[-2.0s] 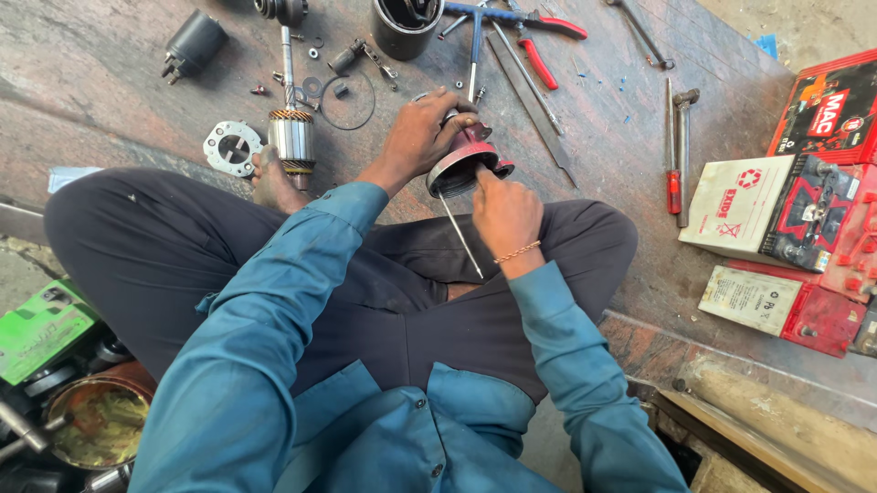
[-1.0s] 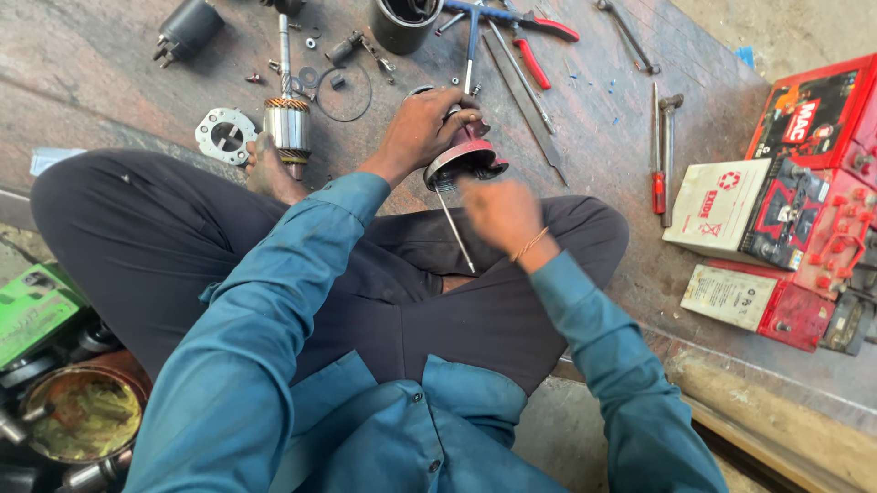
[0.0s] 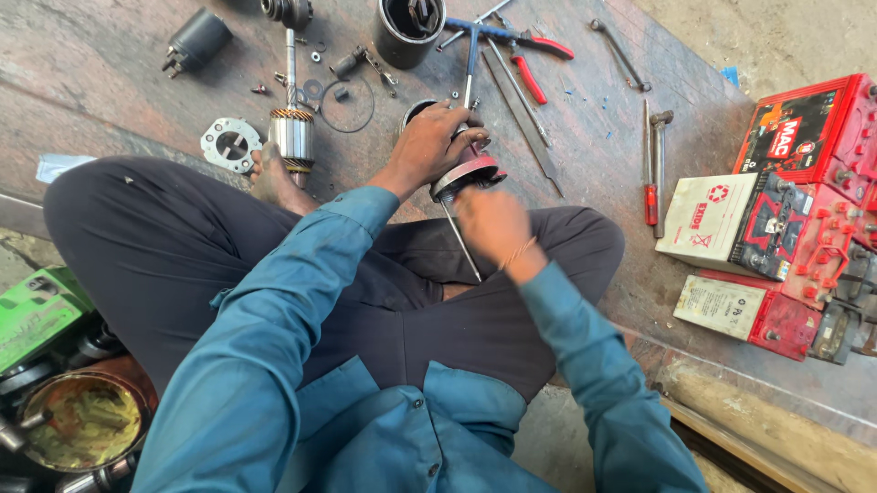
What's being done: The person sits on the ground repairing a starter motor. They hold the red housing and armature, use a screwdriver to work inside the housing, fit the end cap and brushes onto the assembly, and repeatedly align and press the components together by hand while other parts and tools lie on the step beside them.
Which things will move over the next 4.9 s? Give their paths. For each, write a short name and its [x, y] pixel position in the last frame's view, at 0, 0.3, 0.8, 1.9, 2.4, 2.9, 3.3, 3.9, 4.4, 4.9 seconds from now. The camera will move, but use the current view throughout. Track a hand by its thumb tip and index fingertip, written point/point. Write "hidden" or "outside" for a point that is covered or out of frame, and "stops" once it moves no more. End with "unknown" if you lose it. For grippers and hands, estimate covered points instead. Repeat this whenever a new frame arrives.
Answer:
red starter motor housing: [462, 164] [460, 167] [454, 161] [468, 150] [462, 155] [456, 143] [458, 145] [457, 144] [457, 142] [449, 136]
thin red scraper blade: [463, 193] [459, 189] [453, 182] [459, 175] [448, 171] [462, 153] [446, 164] [455, 156] [448, 169] [448, 171]
left hand: [484, 133]/[477, 126] [481, 136]/[474, 128] [464, 124]/[459, 118] [468, 107]/[466, 103] [458, 114]/[460, 109] [450, 97]/[453, 95] [455, 102]/[457, 96] [455, 101]/[453, 95] [454, 100]/[450, 95] [442, 95]/[442, 86]
right hand: [467, 203]/[475, 202] [470, 197]/[478, 199] [452, 196]/[448, 203] [466, 179]/[456, 191] [460, 174]/[469, 187] [468, 158]/[456, 155] [454, 164]/[454, 174] [463, 163]/[457, 180] [463, 179]/[460, 191] [465, 178]/[461, 185]

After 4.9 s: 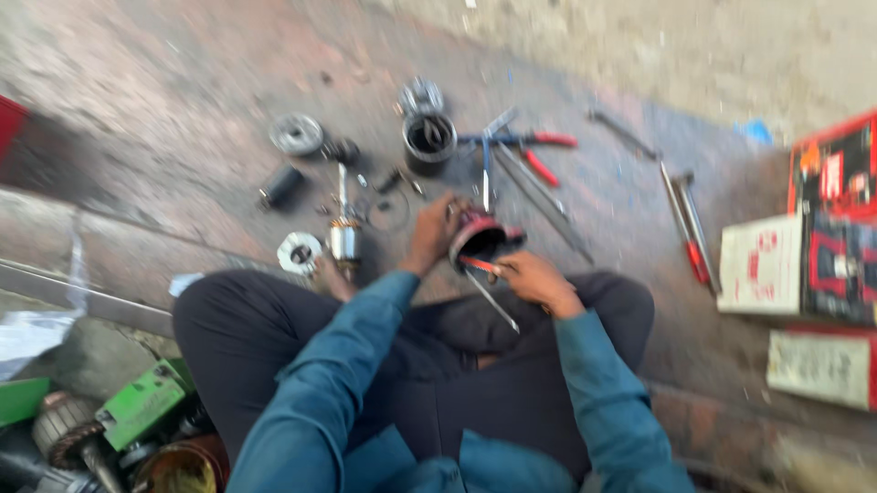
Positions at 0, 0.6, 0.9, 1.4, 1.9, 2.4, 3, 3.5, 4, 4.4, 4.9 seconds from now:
red starter motor housing: [476, 234] [469, 233] [448, 227] [451, 229] [474, 224] [451, 221] [473, 225] [476, 222] [477, 219] stops
thin red scraper blade: [481, 264] [507, 233] [598, 189] [557, 197] [539, 183] [479, 196] [487, 257] hidden hidden hidden hidden
left hand: [464, 203]/[463, 196] [449, 190]/[460, 195] [431, 180]/[456, 201] [434, 190]/[467, 205] [441, 190]/[451, 193] [429, 193]/[442, 187] [454, 196]/[454, 198] [457, 194]/[458, 195] stops
right hand: [497, 268]/[495, 276] [528, 247]/[520, 260] [600, 208]/[581, 216] [564, 214]/[550, 227] [539, 201]/[531, 207] [487, 211]/[479, 222] [499, 267]/[505, 274] [479, 260]/[486, 261] [489, 251]/[500, 254] [479, 258]/[486, 259] [487, 254]/[495, 255]

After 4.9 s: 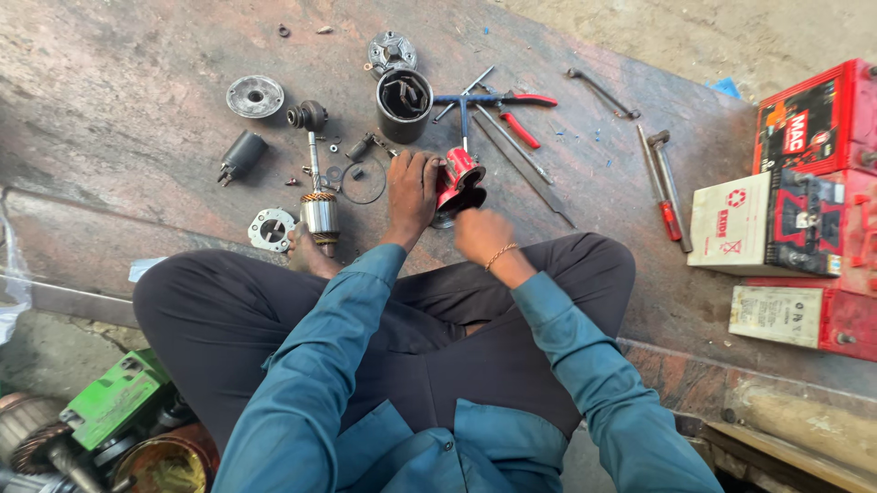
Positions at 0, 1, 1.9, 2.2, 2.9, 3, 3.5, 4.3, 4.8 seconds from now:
red starter motor housing: [458, 183] [457, 183] [455, 181] [456, 182] [471, 160] [454, 165] [447, 179] [454, 176] [423, 154]
thin red scraper blade: hidden hidden [476, 210] [468, 219] [532, 103] [503, 111] [482, 124] [501, 118] [489, 127]
left hand: [435, 161]/[434, 161] [437, 159]/[435, 160] [439, 155]/[436, 155] [443, 161]/[434, 154] [432, 171]/[447, 136] [425, 176]/[426, 133] [421, 184]/[424, 155] [430, 174]/[436, 146] [394, 125]/[416, 104]
right hand: [462, 221]/[471, 222] [461, 224]/[468, 223] [468, 227]/[477, 230] [492, 230]/[489, 249] [531, 121]/[510, 129] [505, 137]/[487, 132] [488, 145]/[482, 147] [502, 133]/[497, 139] [489, 142]/[480, 155]

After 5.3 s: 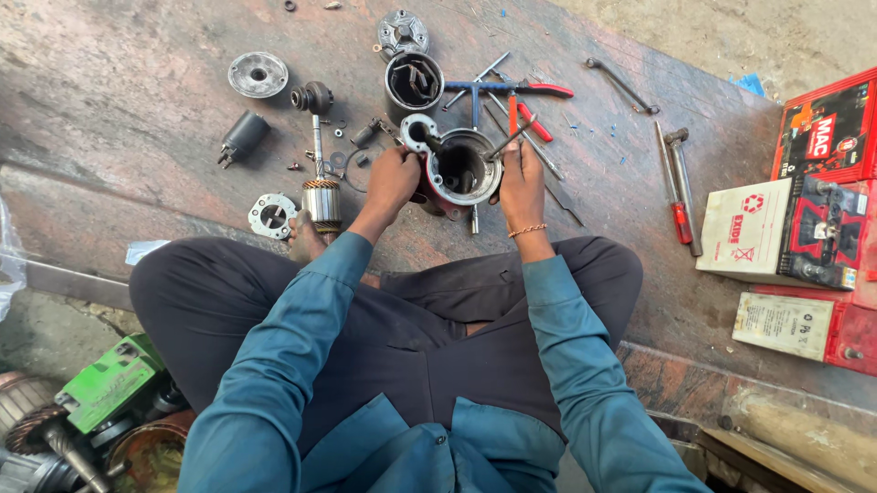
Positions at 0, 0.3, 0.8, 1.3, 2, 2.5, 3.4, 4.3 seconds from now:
thin red scraper blade: [513, 116] [501, 126] [546, 145] [516, 202] [517, 222] [514, 208] [494, 204] [482, 202]
armature with copper windings: [322, 203] [322, 203] [322, 203] [322, 203] [322, 203] [317, 210] [391, 209] [391, 209]
left hand: [412, 155]/[415, 158] [414, 157]/[408, 155] [387, 137]/[377, 107] [354, 169]/[351, 153] [352, 207]/[346, 190] [310, 191]/[313, 163] [307, 141]/[278, 119] [261, 198]/[254, 187]
right hand: [512, 143]/[501, 160] [501, 147]/[496, 154] [552, 161]/[544, 171] [532, 202]/[533, 205] [521, 221]/[516, 219] [521, 205]/[514, 203] [510, 205]/[508, 200] [501, 198]/[494, 195]

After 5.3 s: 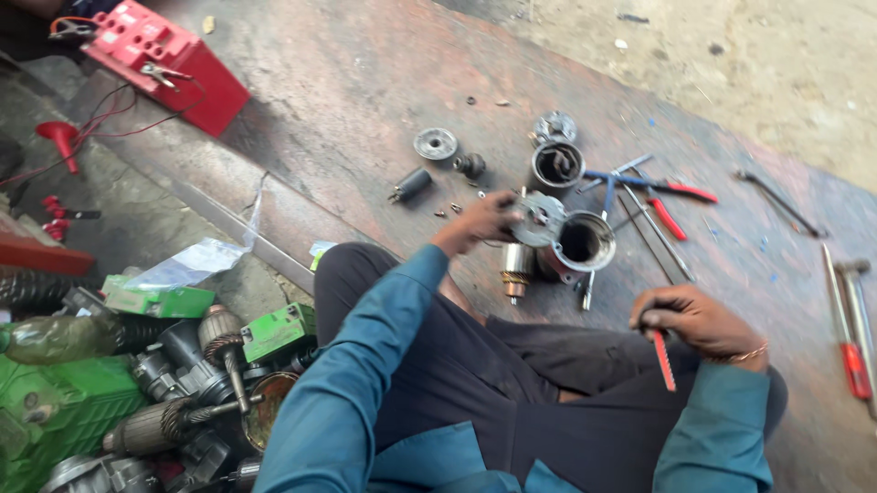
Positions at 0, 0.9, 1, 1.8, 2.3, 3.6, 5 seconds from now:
thin red scraper blade: [663, 359] [620, 267] [618, 263] [589, 271] [594, 271] [624, 369] [613, 254]
round metal brush holder plate: [537, 219] [565, 229] stops
left hand: [525, 213]/[525, 202] [560, 230]/[560, 219] [559, 232]/[557, 216] [557, 277]/[569, 208] [560, 279]/[571, 210] [562, 269]/[574, 203] [567, 269]/[577, 200]
right hand: [645, 319]/[638, 321] [639, 280]/[633, 270] [632, 278]/[629, 268] [587, 273]/[586, 256] [590, 274]/[590, 258] [632, 384]/[637, 375] [623, 269]/[621, 263]

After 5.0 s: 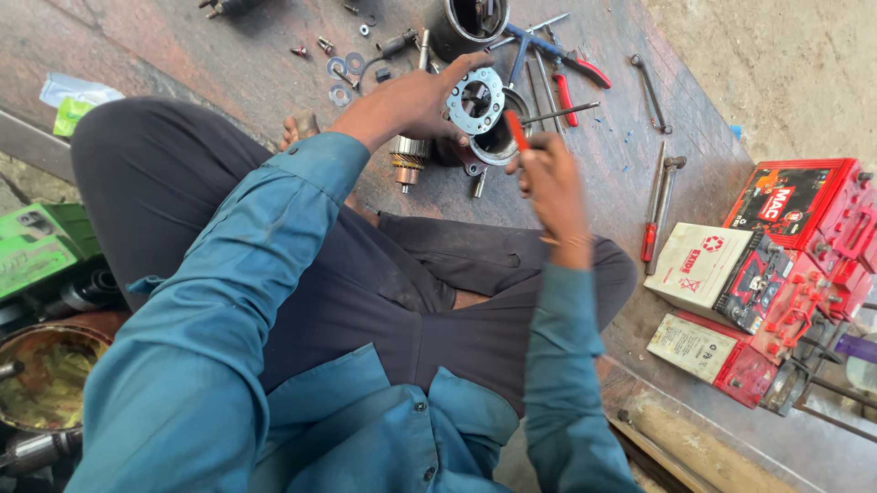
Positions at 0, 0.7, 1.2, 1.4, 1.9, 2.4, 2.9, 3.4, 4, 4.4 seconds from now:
thin red scraper blade: [517, 133] [484, 143] stops
right hand: [524, 152]/[522, 143] [490, 151]/[490, 153] stops

